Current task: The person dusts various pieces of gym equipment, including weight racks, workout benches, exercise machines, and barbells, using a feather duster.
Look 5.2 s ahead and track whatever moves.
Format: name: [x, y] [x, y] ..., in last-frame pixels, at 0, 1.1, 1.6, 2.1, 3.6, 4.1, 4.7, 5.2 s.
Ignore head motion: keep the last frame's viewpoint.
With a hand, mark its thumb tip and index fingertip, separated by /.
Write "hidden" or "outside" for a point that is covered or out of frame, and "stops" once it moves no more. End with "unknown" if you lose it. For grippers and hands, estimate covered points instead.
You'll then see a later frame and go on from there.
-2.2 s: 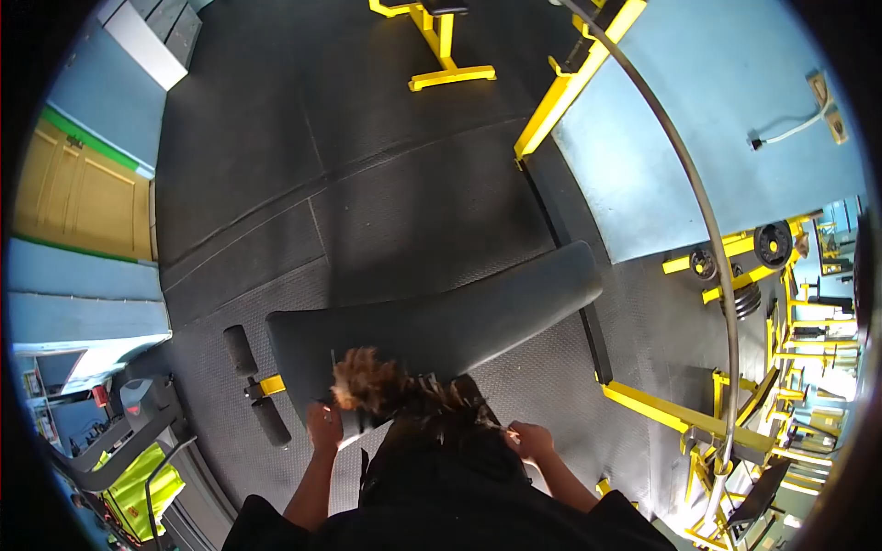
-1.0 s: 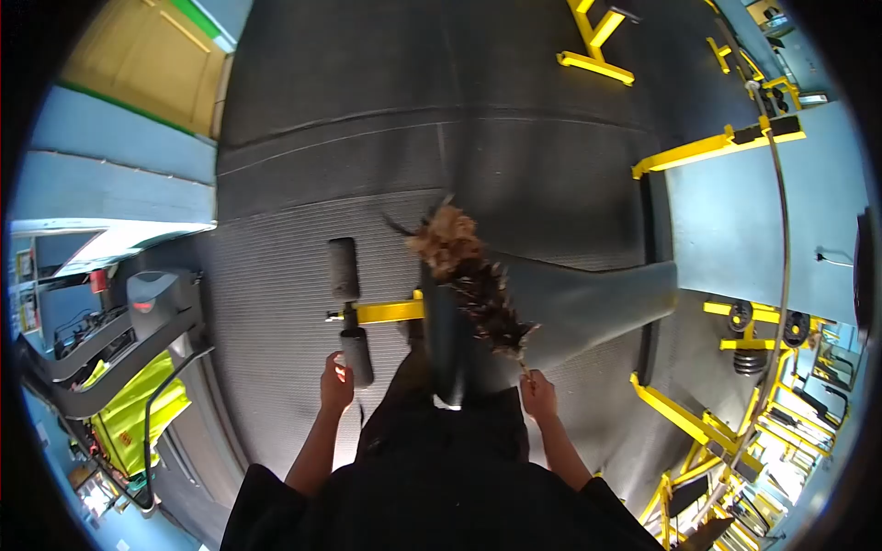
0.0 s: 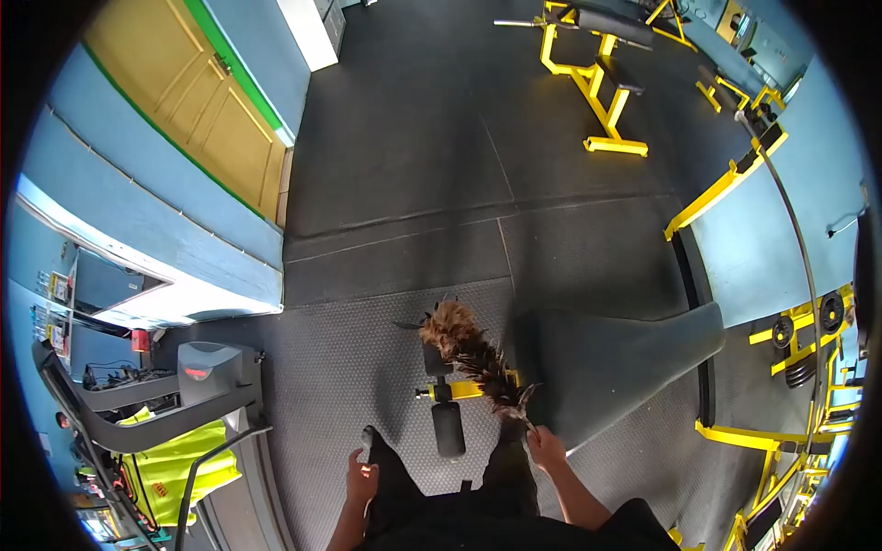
brown feather duster: [481, 362] [386, 239] [427, 116] [571, 93] [722, 126] [690, 100] [725, 167] [749, 196]
left hand: [374, 469]/[359, 451] [289, 255]/[288, 242] [322, 170]/[320, 164] [489, 70]/[494, 63] [704, 66]/[704, 71] [704, 69]/[704, 72] [716, 78]/[720, 79] [736, 103]/[743, 104]
right hand: [529, 434]/[536, 437] [381, 310]/[390, 318] [418, 174]/[425, 186] [545, 128]/[548, 138] [689, 112]/[689, 114] [675, 105]/[673, 109] [684, 136]/[680, 138] [707, 164]/[702, 165]

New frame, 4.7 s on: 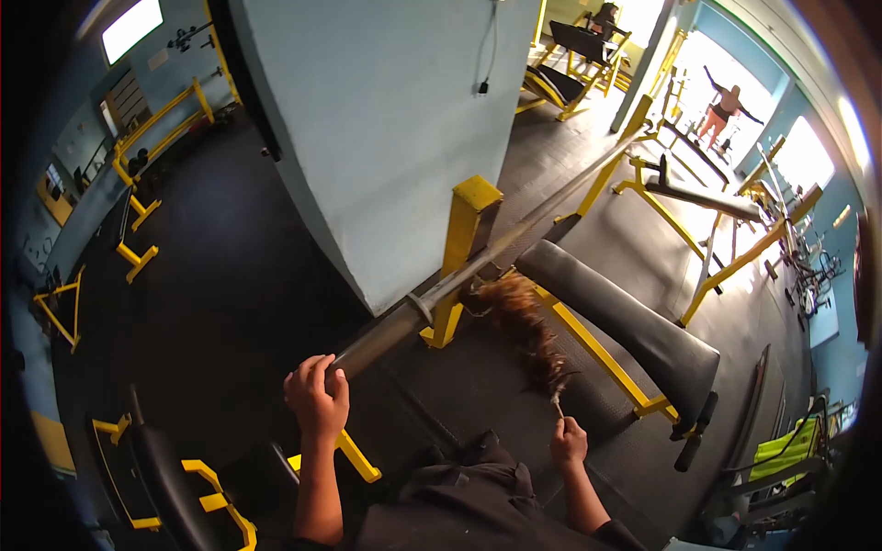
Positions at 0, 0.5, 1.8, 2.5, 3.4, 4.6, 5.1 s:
brown feather duster: [529, 335] [566, 289] [550, 294] [659, 194] [669, 133] [643, 161] [647, 169]
left hand: [337, 374]/[330, 360] [444, 329]/[441, 309] [564, 218]/[555, 201] [583, 187]/[572, 175] [631, 156]/[630, 139] [627, 150]/[630, 132] [631, 145]/[633, 133]
right hand: [563, 423]/[562, 426] [609, 381]/[611, 387] [609, 328]/[615, 332] [656, 241]/[652, 251] [676, 169]/[673, 177] [648, 195]/[644, 203] [650, 204]/[644, 212]

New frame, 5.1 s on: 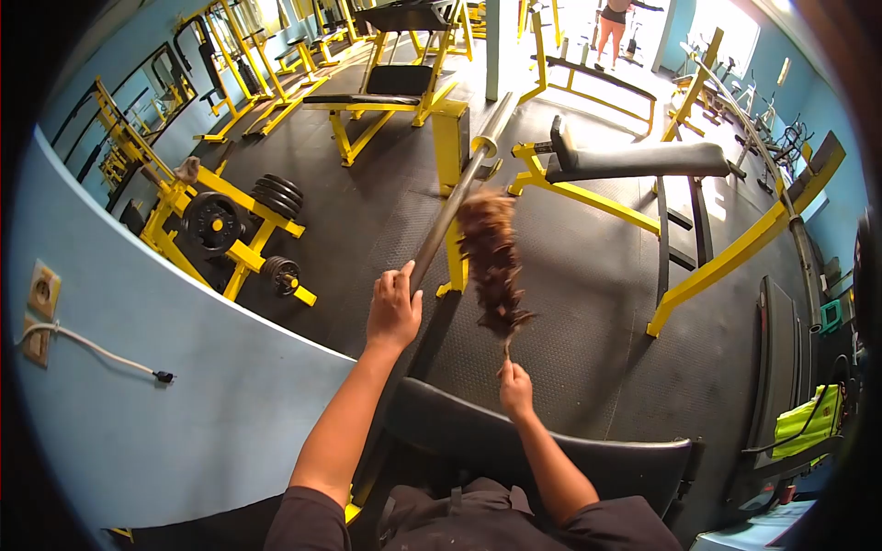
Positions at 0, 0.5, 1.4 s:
brown feather duster: [495, 270] [412, 366] [555, 540]
left hand: [416, 293]/[411, 262] [352, 442]/[344, 426] outside
right hand: [506, 362]/[500, 376] [464, 457]/[467, 464] outside

